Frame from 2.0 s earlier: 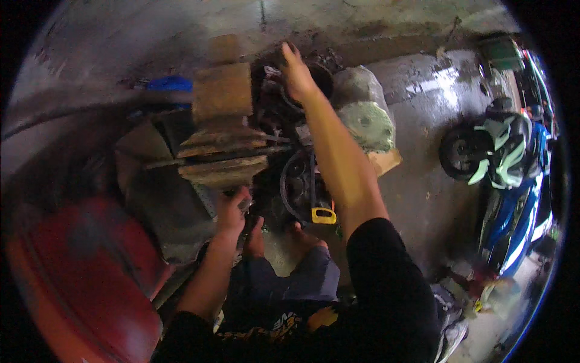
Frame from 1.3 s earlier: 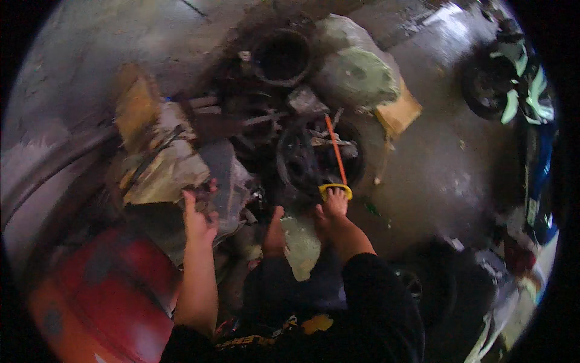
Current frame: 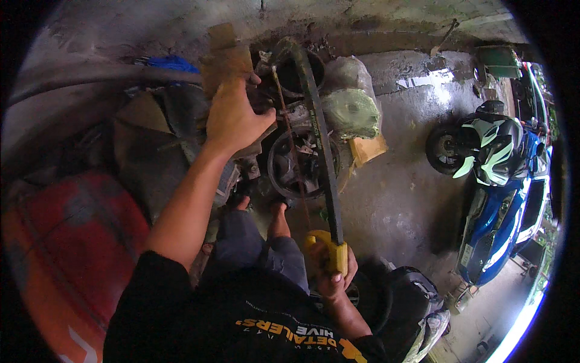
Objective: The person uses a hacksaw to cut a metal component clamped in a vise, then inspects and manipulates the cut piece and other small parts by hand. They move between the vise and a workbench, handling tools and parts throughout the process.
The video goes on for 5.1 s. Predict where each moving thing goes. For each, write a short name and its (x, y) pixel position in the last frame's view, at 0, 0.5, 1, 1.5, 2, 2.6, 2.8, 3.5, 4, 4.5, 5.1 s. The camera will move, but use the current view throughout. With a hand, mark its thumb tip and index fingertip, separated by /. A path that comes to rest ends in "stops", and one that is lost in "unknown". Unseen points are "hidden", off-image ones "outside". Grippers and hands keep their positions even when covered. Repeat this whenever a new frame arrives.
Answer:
hacksaw with yellow handle: (313, 154) (359, 153) (337, 155) (308, 156) (310, 161) (302, 149) (305, 139) (300, 136) (309, 157) (309, 159) (310, 165)
left hand: (269, 107)/(255, 81) (271, 109)/(252, 79) (269, 107)/(250, 78) (270, 107)/(253, 77) (273, 106)/(253, 75) (272, 102)/(249, 71) (270, 101)/(247, 72) (269, 101)/(246, 73) (269, 102)/(248, 79) stops
right hand: (335, 276)/(327, 249) (358, 275)/(344, 249) (351, 277)/(338, 252) (333, 288)/(329, 257) (323, 291)/(326, 258) (312, 270)/(316, 240) (320, 238)/(313, 217) (317, 233)/(315, 211) (319, 239)/(316, 219) (313, 236)/(313, 214) (320, 262)/(312, 235)

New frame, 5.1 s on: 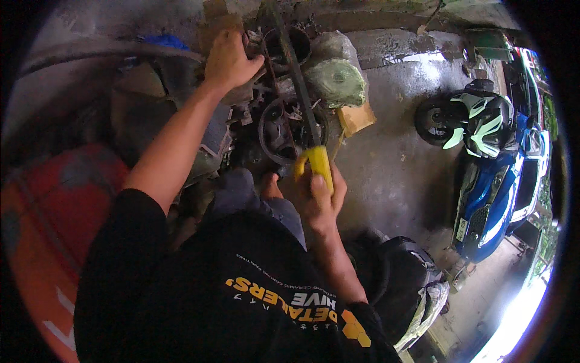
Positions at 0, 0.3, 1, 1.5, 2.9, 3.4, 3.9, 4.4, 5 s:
hacksaw with yellow handle: (295, 91) (286, 64) (284, 72) (286, 75) (288, 85) (279, 57) (286, 82) (281, 49) (313, 128)
left hand: (260, 54)/(242, 38) (258, 56)/(241, 41) (264, 56)/(246, 43) (261, 56)/(244, 43) (248, 52)/(239, 43) (246, 50)/(240, 44) (244, 50)/(238, 45) (278, 7)/outside (263, 59)/(266, 44)
right hand: (310, 181)/(301, 163) (295, 131)/(293, 125) (296, 156)/(293, 145) (294, 133)/(297, 125) (298, 155)/(295, 143) (284, 115)/(284, 106) (297, 147)/(292, 135) (272, 105)/(276, 101) (290, 197)/(290, 176)

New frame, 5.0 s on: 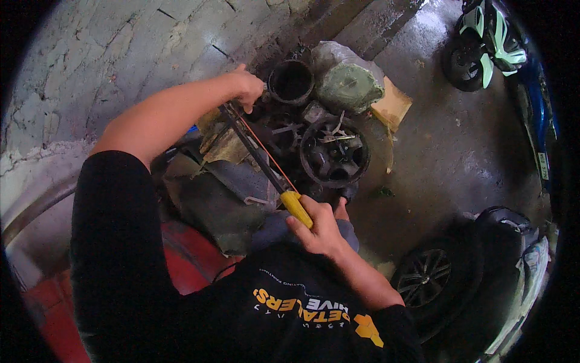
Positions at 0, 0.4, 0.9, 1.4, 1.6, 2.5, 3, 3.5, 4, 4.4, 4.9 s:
hacksaw with yellow handle: (259, 156) (263, 148) (243, 118) (249, 121) (294, 117) (315, 155) (324, 159) stops
black cylinder part with push rod: hidden hidden hidden hidden hidden (344, 144) (347, 147) (352, 144) (380, 174) (405, 190) (415, 205)
small dark metal fitting: hidden hidden hidden (310, 60) (268, 118) (288, 217) (285, 214) (301, 169) (348, 149) (389, 153) (413, 175)
left hand: (245, 114)/(244, 101) (244, 112)/(245, 98) (242, 114)/(243, 102) (318, 65)/(317, 56) (276, 120)/(277, 105) (295, 218)/(292, 217) (292, 213)/(292, 212) (301, 167)/(301, 167) (347, 145)/(351, 143) (398, 156)/(396, 149) (420, 179)/(418, 171)
right hand: (285, 216)/(285, 198) (275, 197)/(279, 185) (254, 164)/(259, 150) (248, 148)/(255, 137) (302, 192)/(306, 180) (323, 189)/(325, 185) (339, 157)/(346, 149) (344, 149)/(350, 141) (387, 181)/(388, 161) (417, 207)/(422, 181) (429, 236)/(437, 209)

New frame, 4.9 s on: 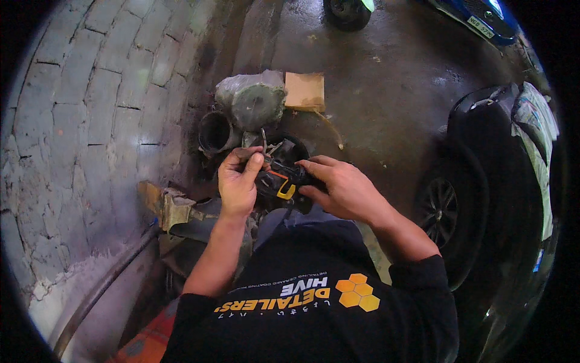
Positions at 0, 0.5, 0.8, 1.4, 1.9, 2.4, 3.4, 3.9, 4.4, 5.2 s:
black cylinder part with push rod: (295, 172) (296, 191) (274, 205) (268, 169) (305, 177) (388, 157) (431, 140) (417, 148) (407, 149) (355, 108)
small dark metal fitting: (252, 158) (248, 194) (228, 214) (297, 195) (350, 180) (437, 164) (464, 149) (448, 150) (433, 150) (437, 171)
left hand: (258, 156)/(259, 151) (261, 192)/(261, 187) (235, 211)/(235, 196) (243, 213)/(253, 192) (283, 193)/(292, 188) (387, 155)/(393, 154) (448, 154)/(439, 144) (435, 163)/(429, 155) (424, 162)/(418, 155) (370, 88)/(377, 96)
right hand: (307, 191)/(303, 164) (304, 217)/(303, 190) (281, 240)/(278, 218) (261, 197)/(263, 170) (355, 161)/(338, 162) (443, 152)/(429, 153) (471, 141)/(462, 138) (446, 158)/(444, 154) (432, 158)/(432, 155) (442, 156)/(433, 163)

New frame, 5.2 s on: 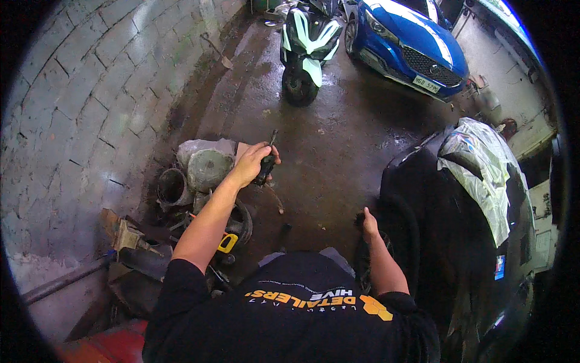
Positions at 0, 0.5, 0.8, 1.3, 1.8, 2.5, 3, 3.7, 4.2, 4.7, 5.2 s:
black cylinder part with push rod: (266, 165) (302, 125) (355, 99) (400, 77) (389, 62) (381, 54) (389, 61) (432, 65) (456, 79) (479, 95) (491, 99)
small dark metal fitting: (361, 220) (373, 181) (380, 134) (413, 89) (405, 72) (398, 65) (406, 76) (439, 75) (458, 93) (472, 116) (490, 113)
left hand: (269, 147)/(276, 153) (306, 111)/(311, 119) (357, 95)/(355, 102) (406, 82)/(404, 79) (395, 67)/(393, 65) (387, 58)/(385, 58) (398, 65)/(393, 67) (434, 68)/(432, 68) (458, 81)/(456, 82) (480, 96)/(478, 97) (493, 100)/(491, 101)
right hand: (364, 206)/(356, 213) (377, 169)/(372, 174) (380, 126)/(375, 130) (413, 88)/(409, 86) (406, 71)/(402, 71) (400, 64)/(397, 65) (404, 74)/(405, 74) (439, 72)/(437, 75) (459, 91)/(458, 94) (473, 115)/(471, 117) (490, 112)/(490, 113)

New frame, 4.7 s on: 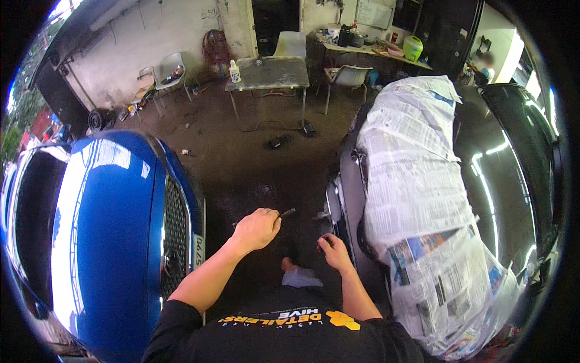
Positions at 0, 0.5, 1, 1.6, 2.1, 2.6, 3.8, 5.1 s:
black cylinder part with push rod: (270, 219) (239, 129) (211, 88) (194, 65) (193, 60) (193, 54) (188, 43) (188, 48)
small dark metal fitting: (322, 245) (273, 142) (241, 107) (216, 76) (201, 58) (200, 54) (210, 59) (200, 46)
left hand: (278, 220)/(273, 218) (247, 128)/(244, 132) (213, 89)/(213, 93) (195, 65)/(195, 67) (194, 60)/(194, 62) (195, 54)/(195, 55) (192, 43)/(192, 43) (191, 45)/(191, 50)
right hand: (319, 239)/(318, 241) (269, 141)/(271, 143) (237, 108)/(240, 108) (212, 75)/(216, 77) (198, 58)/(201, 59) (199, 55)/(201, 54) (211, 56)/(210, 61) (197, 46)/(199, 47)

